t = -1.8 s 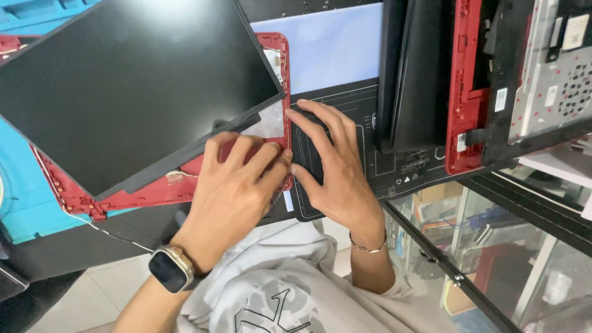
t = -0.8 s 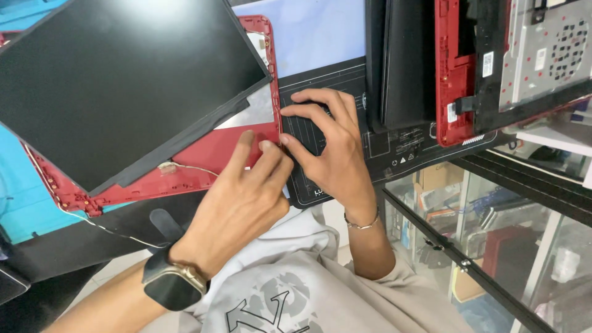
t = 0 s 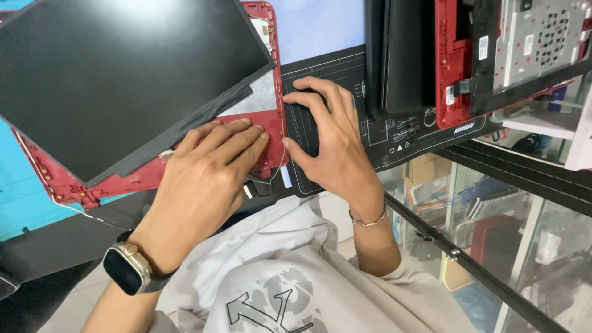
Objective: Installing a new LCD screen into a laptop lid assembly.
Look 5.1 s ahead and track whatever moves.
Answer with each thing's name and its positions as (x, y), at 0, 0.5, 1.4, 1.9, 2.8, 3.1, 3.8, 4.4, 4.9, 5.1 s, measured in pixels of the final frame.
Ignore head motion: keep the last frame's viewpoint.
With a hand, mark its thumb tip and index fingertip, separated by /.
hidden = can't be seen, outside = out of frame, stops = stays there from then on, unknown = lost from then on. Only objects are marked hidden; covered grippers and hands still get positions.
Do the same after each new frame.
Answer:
thin white antenna wire: (281, 162) (280, 161) (282, 159) (280, 154) (283, 152) (283, 150) (282, 151) (282, 152) stops
left hand: (235, 178)/(262, 135) (276, 181)/(270, 164) (280, 175)/(269, 154) (272, 180)/(271, 157) (274, 183)/(274, 151) (274, 188)/(278, 154) (280, 191)/(281, 152) (274, 182)/(272, 157) (273, 179)/(271, 156) (270, 183)/(269, 160)
right hand: (286, 144)/(287, 100) (282, 150)/(283, 102) (287, 151)/(285, 104) (291, 137)/(286, 103) (281, 145)/(284, 104) (282, 143)/(286, 103) (281, 147)/(284, 104) (283, 149)/(283, 103) (282, 153)/(283, 103) (282, 157)/(284, 105)

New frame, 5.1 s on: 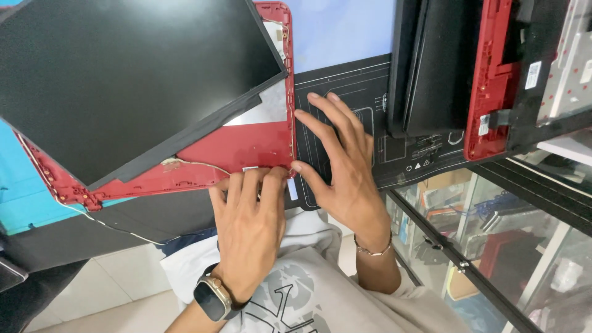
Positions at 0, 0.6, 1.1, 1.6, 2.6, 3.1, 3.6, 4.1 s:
thin white antenna wire: (292, 166) (291, 169) (284, 168) (283, 168) (289, 165) (281, 170) (277, 169) (266, 172)
left hand: (278, 192)/(279, 168) (275, 195)/(277, 167) (270, 182)/(266, 172) (269, 175)/(268, 167) (264, 208)/(276, 165) (268, 193)/(267, 174) (264, 193)/(260, 164) (255, 192)/(247, 180)
right hand: (293, 166)/(299, 113) (296, 165)/(297, 116) (293, 166)/(296, 114) (287, 172)/(298, 115) (292, 173)/(299, 116) (290, 168)/(295, 121) (288, 167)/(294, 120) (275, 171)/(293, 119)

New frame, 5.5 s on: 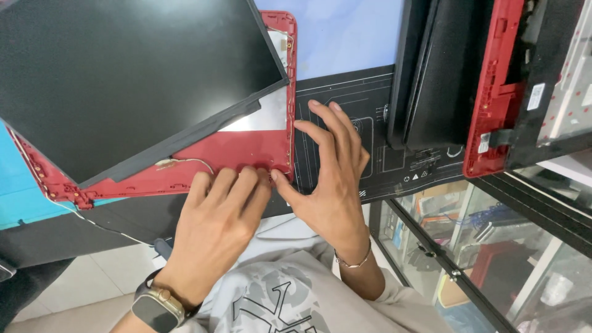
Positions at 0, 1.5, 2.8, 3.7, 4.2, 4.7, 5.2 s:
black LCD screen panel: (126, 67) (126, 67) (126, 67) (140, 52) (139, 34) (126, 22) (81, 58)
red laptop lid: (163, 103) (151, 101) (145, 110) (150, 108) stops
beige display cable: (207, 166) (208, 171) (207, 183) (197, 194) stops
thin white antenna wire: (281, 167) (262, 173) (256, 182) (265, 181) stops
left hand: (252, 205)/(259, 179) (239, 217)/(246, 186) (221, 214)/(212, 201) (102, 141)/outside (105, 92)/outside (45, 66)/outside outside
right hand: (274, 173)/(298, 123) (273, 177)/(271, 163) (272, 186)/(261, 179) (261, 192)/(267, 182) stops

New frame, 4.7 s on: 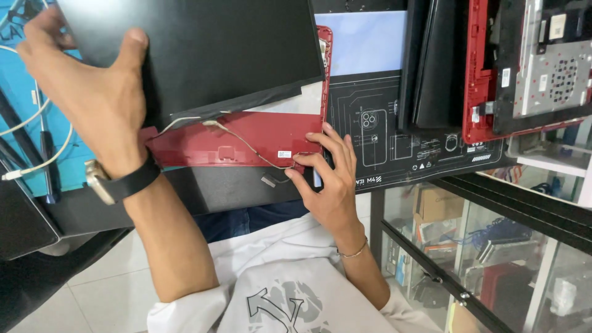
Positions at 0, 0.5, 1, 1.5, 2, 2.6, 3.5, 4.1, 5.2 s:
black LCD screen panel: (190, 35) (164, 51) (168, 55) (188, 52) (195, 54) (192, 59) stops
beige display cable: (255, 153) (255, 153) (255, 153) (255, 153) (255, 153) (248, 118) (232, 137) (228, 144) (226, 137)
thin white antenna wire: (295, 160) (295, 158) (296, 159) (298, 155) (297, 153) (290, 156) (269, 156) (262, 158) (262, 158)
left hand: (133, 57)/(64, 23) (36, 76)/(32, 41) (56, 52)/(85, 88) (99, 66)/(74, 42) (121, 87)/(81, 62) (262, 164)/(275, 147) (235, 180)/(253, 154) (233, 180)/(247, 159) (221, 174)/(241, 155)
right hand: (288, 172)/(297, 163) (290, 169)/(298, 162) (293, 168)/(299, 161) (293, 163)/(297, 161) (293, 161)/(297, 158) (290, 159)/(295, 156) (291, 165)/(277, 158) (287, 166)/(269, 160) (288, 165)/(259, 162)

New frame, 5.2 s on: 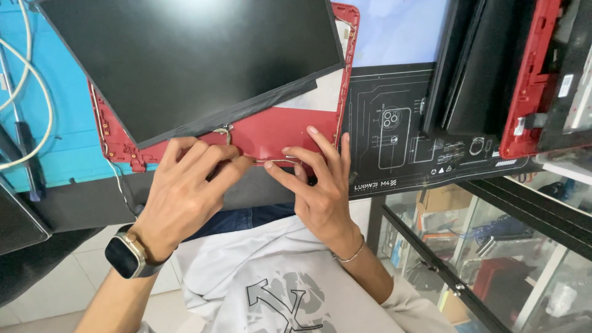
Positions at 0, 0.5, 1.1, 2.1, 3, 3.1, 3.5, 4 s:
red laptop lid: (219, 84) (219, 84) (219, 84) (227, 87) (232, 83) stops
beige display cable: (228, 139) (229, 138) (220, 145) (230, 159) (234, 158) (237, 158) (242, 164) (238, 163)
thin white antenna wire: (268, 161) (267, 161) (264, 164) (263, 164) (287, 161) (287, 161) (293, 166) (291, 166)
left hand: (222, 178)/(245, 159) (222, 181)/(243, 156) (209, 187)/(228, 159) (200, 176)/(226, 146) (207, 185)/(219, 155) (214, 186)/(222, 155) (254, 198)/(278, 159) (268, 201)/(288, 156)
right hand: (296, 169)/(265, 166) (297, 168)/(266, 166) (296, 171)/(266, 168) (286, 176)/(247, 167) (330, 75)/(342, 32) (324, 66)/(341, 21) (308, 57)/(342, 14) (309, 50)/(339, 14)

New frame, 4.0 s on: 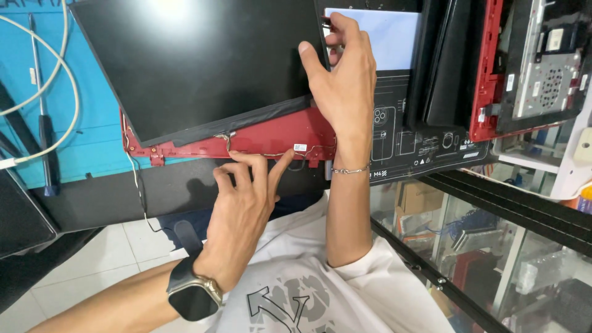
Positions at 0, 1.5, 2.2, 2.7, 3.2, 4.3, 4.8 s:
black LCD screen panel: (198, 48) (208, 54) stops
beige display cable: (240, 154) (238, 154) (234, 147) (236, 145) (237, 143) (275, 151) (278, 152)
thin white antenna wire: (292, 153) (297, 152) (301, 147) (303, 146) (306, 144) (286, 148) (287, 150)
left hand: (271, 188)/(291, 142) (260, 177)/(307, 141) (260, 175)/(298, 136) (259, 177)/(302, 134) (255, 176)/(300, 130) (261, 146)/(251, 124) (247, 172)/(264, 148)
right hand: (305, 46)/(331, 15) (322, 153)/(319, 142) (311, 165)/(311, 155) (307, 159)/(313, 152) (309, 154)/(314, 148) (293, 148)/(307, 147) (295, 148)/(306, 148)

